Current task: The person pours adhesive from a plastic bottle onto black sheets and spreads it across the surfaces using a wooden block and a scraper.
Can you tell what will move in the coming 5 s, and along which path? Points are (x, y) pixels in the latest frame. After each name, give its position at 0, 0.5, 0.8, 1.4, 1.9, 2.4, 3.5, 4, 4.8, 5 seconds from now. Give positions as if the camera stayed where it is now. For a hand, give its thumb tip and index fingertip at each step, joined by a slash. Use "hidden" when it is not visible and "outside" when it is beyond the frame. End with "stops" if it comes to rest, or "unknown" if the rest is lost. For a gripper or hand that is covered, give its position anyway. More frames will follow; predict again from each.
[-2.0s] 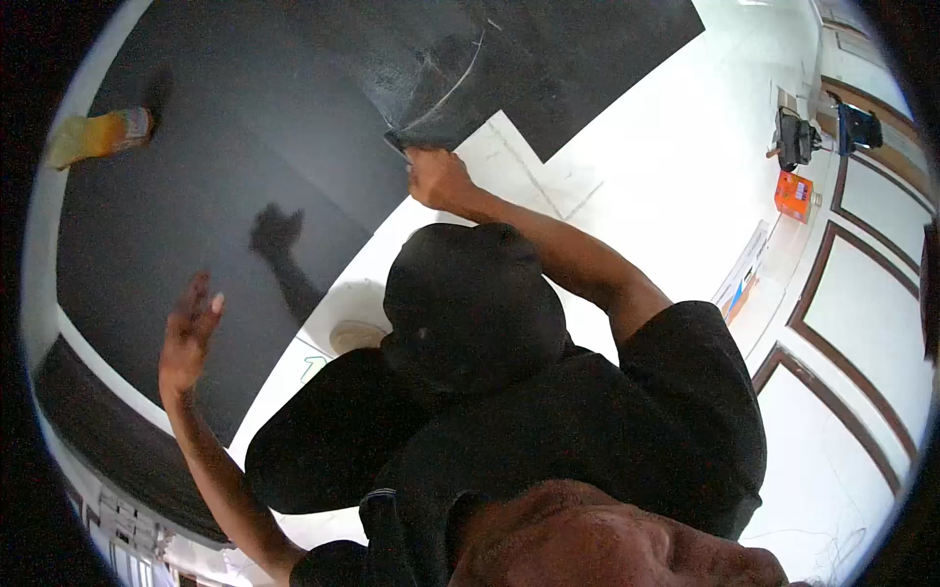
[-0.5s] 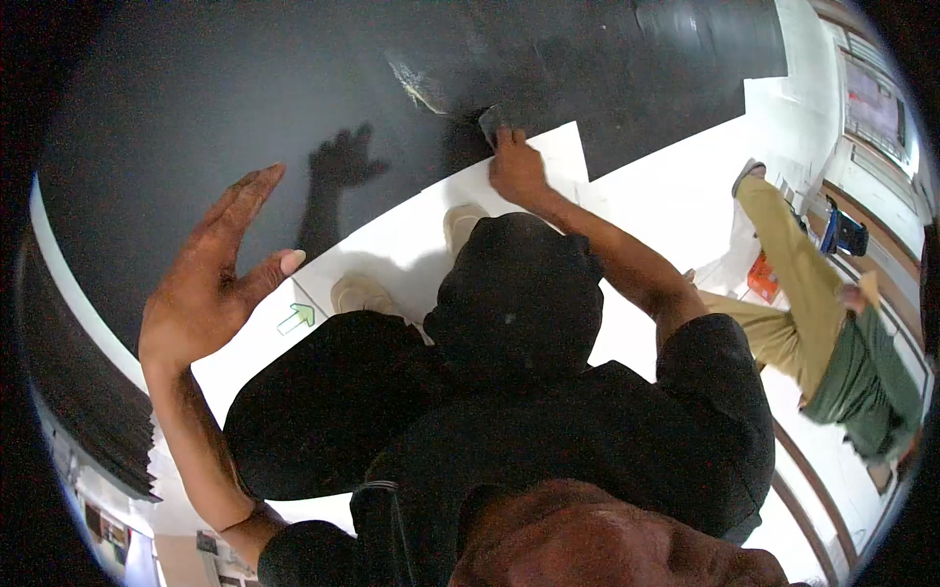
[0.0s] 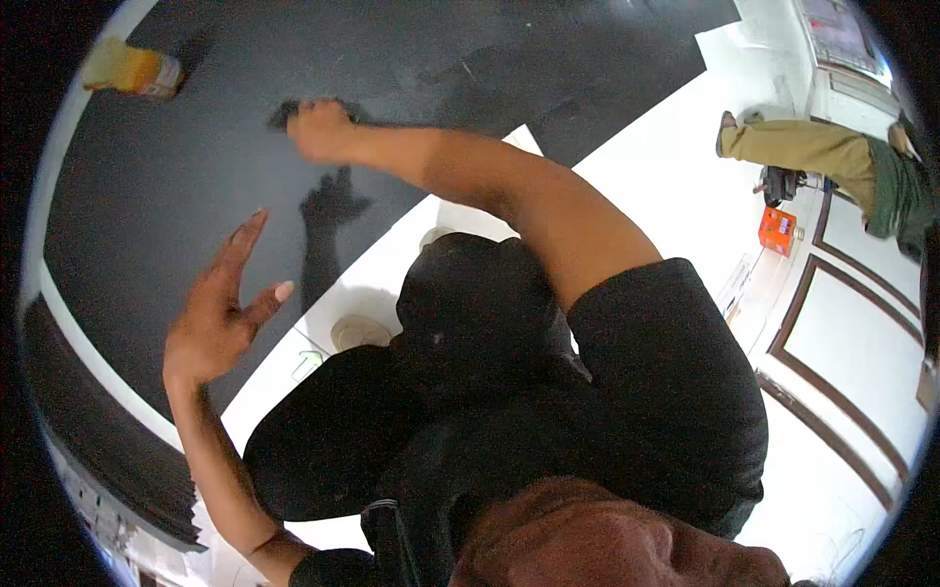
wood-grain scraper piece with black back: (291, 114) (542, 35) (420, 64) (361, 73) (309, 86) (433, 116) (389, 55) (500, 97) (290, 174) (286, 200)
left hand: (281, 291)/(261, 215) (264, 268)/(241, 200) (271, 230)/(239, 163) unknown
right hand: (312, 139)/(308, 125) (543, 38)/(543, 28) (434, 79)/(437, 66) unknown

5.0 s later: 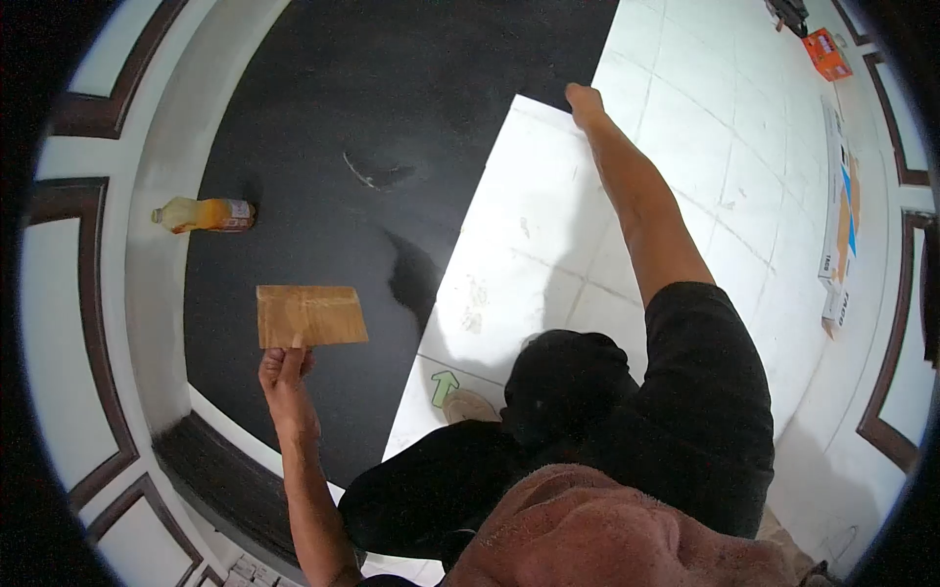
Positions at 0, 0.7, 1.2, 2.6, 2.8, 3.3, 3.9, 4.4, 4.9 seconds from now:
wood-grain scraper piece with black back: (310, 316) (320, 262) (302, 337) (332, 338) (323, 356) (334, 333) (341, 309) (297, 388) (323, 339)
long black plank sheet: (573, 32) (526, 215) (514, 241) (473, 293) (471, 298) (467, 307) (471, 310) (480, 306) (492, 298)
left hand: (294, 336)/(302, 346) (305, 299)/(316, 303) (292, 365)/(302, 368) (322, 371)/(329, 374) (321, 385)/(329, 389) (328, 363)/(333, 363) (330, 336)/(336, 339) (266, 408)/(272, 396) (385, 394)/(383, 379)
right hand: (570, 95)/(575, 94) (507, 380)/(508, 380) (586, 166)/(615, 143) (516, 278)/(531, 215) unknown

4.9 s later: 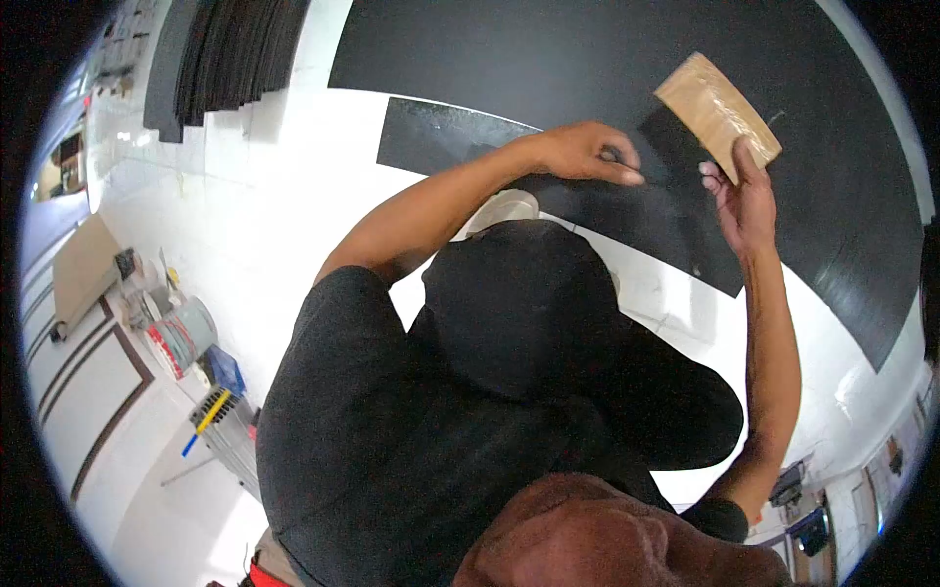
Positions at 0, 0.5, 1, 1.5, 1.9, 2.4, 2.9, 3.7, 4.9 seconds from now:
wood-grain scraper piece with black back: (718, 116) (731, 143) (725, 123) (721, 119) (757, 155) (721, 298) (673, 289) (677, 280) (722, 239)
right hand: (745, 142)/(724, 137) (752, 159)/(734, 154) (725, 145)/(720, 138) (742, 138)/(734, 137) (798, 164)/(783, 146) (746, 286)/(730, 284) (701, 301)/(689, 283) (701, 297)/(692, 279) (734, 250)/(722, 242)

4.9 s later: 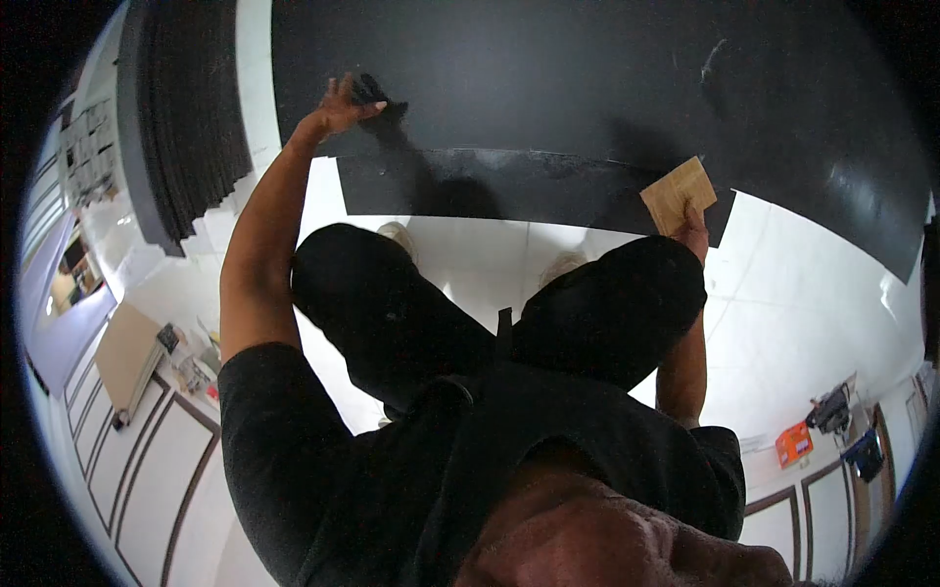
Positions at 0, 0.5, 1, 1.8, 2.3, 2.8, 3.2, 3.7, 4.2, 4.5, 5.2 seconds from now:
wood-grain scraper piece with black back: (679, 195) (653, 282) (621, 328) (519, 90) (473, 30) (455, 27) (458, 31) (465, 32) (478, 17) (476, 19) (473, 24)
left hand: (386, 102)/(354, 71) (378, 83)/(331, 49) (350, 77)/(325, 55) (308, 81)/(294, 84) outside outside unknown
right hand: (692, 206)/(681, 197) (660, 290)/(653, 276) (623, 337)/(621, 322) (543, 87)/(514, 88) (492, 17)/(465, 25) (480, 14)/(450, 26) (484, 21)/(454, 29) (487, 22)/(462, 25) (505, 10)/(475, 11) (503, 12)/(470, 16) (499, 14)/(466, 19)

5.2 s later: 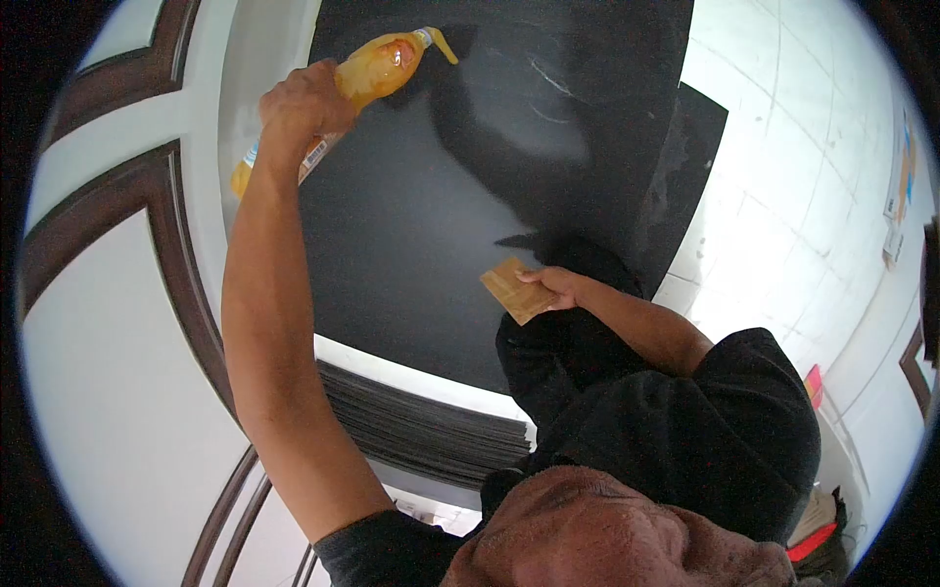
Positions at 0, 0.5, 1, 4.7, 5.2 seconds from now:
plastic bottle of yellow adhesive: (335, 100) (347, 131) (364, 178) (343, 365) (343, 365)
wood-grain scraper piece with black back: (519, 289) (524, 261) (422, 94) hidden (341, 46)
left hand: (346, 108)/(330, 79) (345, 151)/(329, 123) (379, 191)/(351, 167) unknown
right hand: (517, 275)/(511, 288) (532, 253)/(522, 243) (424, 98)/(421, 83) unknown

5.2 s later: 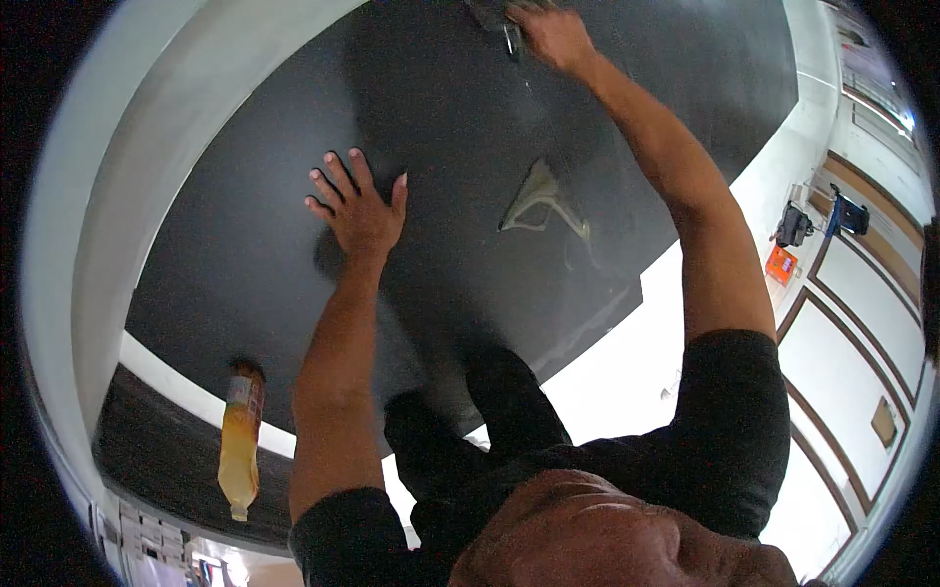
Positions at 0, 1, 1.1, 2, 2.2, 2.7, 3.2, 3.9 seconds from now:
wood-grain scraper piece with black back: (496, 15) outside (458, 0) (330, 41) (304, 77) (357, 30) (231, 140) (217, 168)
left hand: (401, 178)/(351, 149) (401, 177)/(353, 152) (401, 178)/(353, 153) (400, 176)/(355, 148) (402, 173)/(357, 147) (410, 184)/(352, 149) (346, 310)/(298, 322) (348, 309)/(299, 320)
right hand: (542, 28)/(539, 10) outside outside (347, 63)/(355, 48) (325, 87)/(325, 71) (366, 47)/(377, 24) (256, 157)/(258, 132) (250, 160)/(240, 145)

